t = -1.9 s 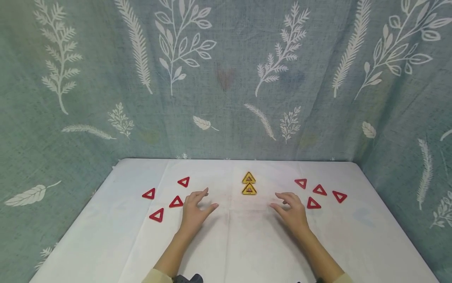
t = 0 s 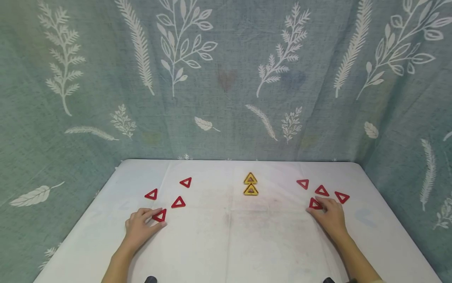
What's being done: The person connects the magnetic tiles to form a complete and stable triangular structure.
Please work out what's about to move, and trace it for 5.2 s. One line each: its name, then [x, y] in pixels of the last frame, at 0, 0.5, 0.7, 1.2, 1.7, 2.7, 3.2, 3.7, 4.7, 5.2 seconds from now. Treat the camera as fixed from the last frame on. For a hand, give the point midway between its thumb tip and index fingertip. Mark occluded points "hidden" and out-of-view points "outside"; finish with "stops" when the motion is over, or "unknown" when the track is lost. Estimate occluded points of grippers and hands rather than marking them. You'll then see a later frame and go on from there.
red and yellow triangular magnetic tile: [160, 216] [161, 218] [163, 221] [166, 224] [173, 228] [203, 230] [214, 228] [226, 227] [248, 226] [248, 226]
red and yellow triangular magnetic tile: [315, 204] [314, 204] [314, 206] [313, 208] [310, 212] [297, 219] [291, 222] [281, 224] [263, 226] [261, 226]
left hand: [155, 215] [157, 217] [157, 219] [160, 221] [168, 227] [197, 228] [207, 227] [220, 224] [242, 223] [242, 224]
right hand: [303, 202] [302, 203] [302, 205] [302, 205] [301, 208] [288, 218] [281, 221] [270, 222] [253, 225] [250, 224]

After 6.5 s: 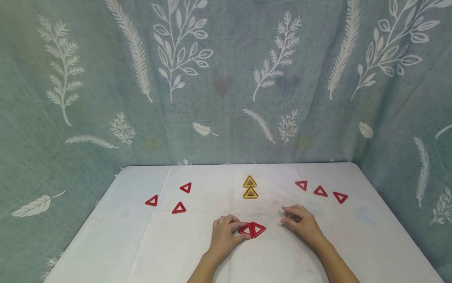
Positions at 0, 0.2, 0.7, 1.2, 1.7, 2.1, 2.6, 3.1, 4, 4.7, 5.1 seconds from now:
red and yellow triangular magnetic tile: [340, 197] [340, 197] [340, 197] [340, 197] [338, 198] [336, 200] [332, 209] [326, 213] [311, 219] [294, 224] [287, 226]
right hand: [272, 213] [284, 211] [316, 207] [331, 198] [329, 199] [327, 200] [322, 209] [318, 213] [303, 218] [288, 224] [279, 227]

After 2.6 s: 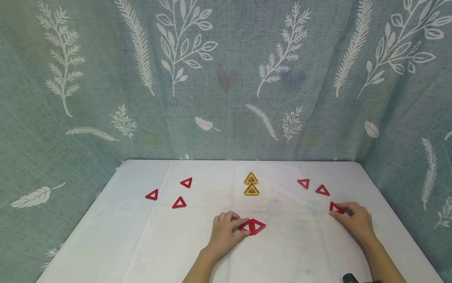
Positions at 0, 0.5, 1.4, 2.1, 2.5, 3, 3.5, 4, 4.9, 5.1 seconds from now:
red and yellow triangular magnetic tile: [335, 208] [329, 213] [313, 218] [296, 223] [288, 225] [277, 229] [271, 231] [268, 231] [266, 233] [266, 235]
right hand: [324, 208] [319, 212] [304, 217] [289, 222] [280, 225] [269, 229] [263, 231] [260, 231] [270, 223] [275, 221]

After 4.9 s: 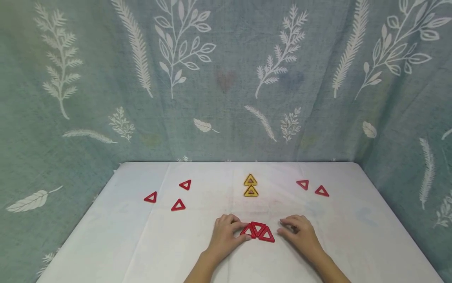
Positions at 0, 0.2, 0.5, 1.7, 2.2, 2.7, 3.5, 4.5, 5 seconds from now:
red and yellow triangular magnetic tile: [266, 235] [266, 237] [266, 239] [265, 242] stops
red and yellow triangular magnetic tile: [321, 191] [321, 191] [321, 191] [321, 191] [322, 191] [318, 198] [304, 207] [284, 215] [277, 218]
right hand: [269, 225] [275, 223] [285, 218] [312, 190] [311, 191] [306, 196] [292, 205] [273, 215] [266, 219]

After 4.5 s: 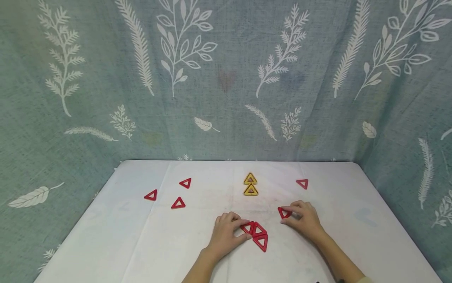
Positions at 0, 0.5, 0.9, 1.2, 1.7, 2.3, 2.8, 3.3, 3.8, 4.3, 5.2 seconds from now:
red and yellow triangular magnetic tile: [284, 213] [277, 217] [271, 220] [268, 222] [267, 223] [264, 222] [264, 222] [264, 222] [264, 221] [262, 221] [260, 223]
right hand: [273, 214] [266, 217] [259, 221] [256, 222] [257, 221] [256, 218] [259, 221] [258, 222] [258, 220] [256, 221] [253, 224]

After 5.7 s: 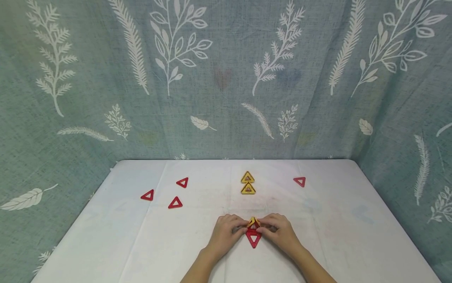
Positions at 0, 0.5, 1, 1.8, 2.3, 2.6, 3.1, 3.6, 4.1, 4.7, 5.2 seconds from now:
red and yellow triangular magnetic tile: [251, 223] [250, 227] [251, 229] [254, 235] [254, 235] [254, 235] [253, 234] [252, 231] [250, 225] [249, 217] [248, 208]
red and yellow triangular magnetic tile: [254, 226] [255, 230] [256, 232] [256, 233] [255, 233] [255, 233] [254, 234] [253, 232] [250, 226] [249, 218] [248, 209]
red and yellow triangular magnetic tile: [254, 238] [257, 241] [261, 239] [266, 234] [265, 233] [262, 231] [258, 232] [257, 229] [253, 222] [252, 214] [251, 205]
red and yellow triangular magnetic tile: [256, 222] [255, 224] [253, 225] [252, 229] [252, 229] [253, 228] [252, 229] [250, 226] [247, 220] [246, 213] [245, 205]
left hand: [240, 225] [240, 227] [242, 229] [243, 234] [242, 234] [243, 233] [242, 233] [241, 231] [238, 224] [236, 217] [235, 209]
right hand: [248, 225] [244, 236] [247, 235] [259, 233] [259, 231] [255, 229] [250, 230] [248, 230] [246, 227] [246, 219] [245, 211]

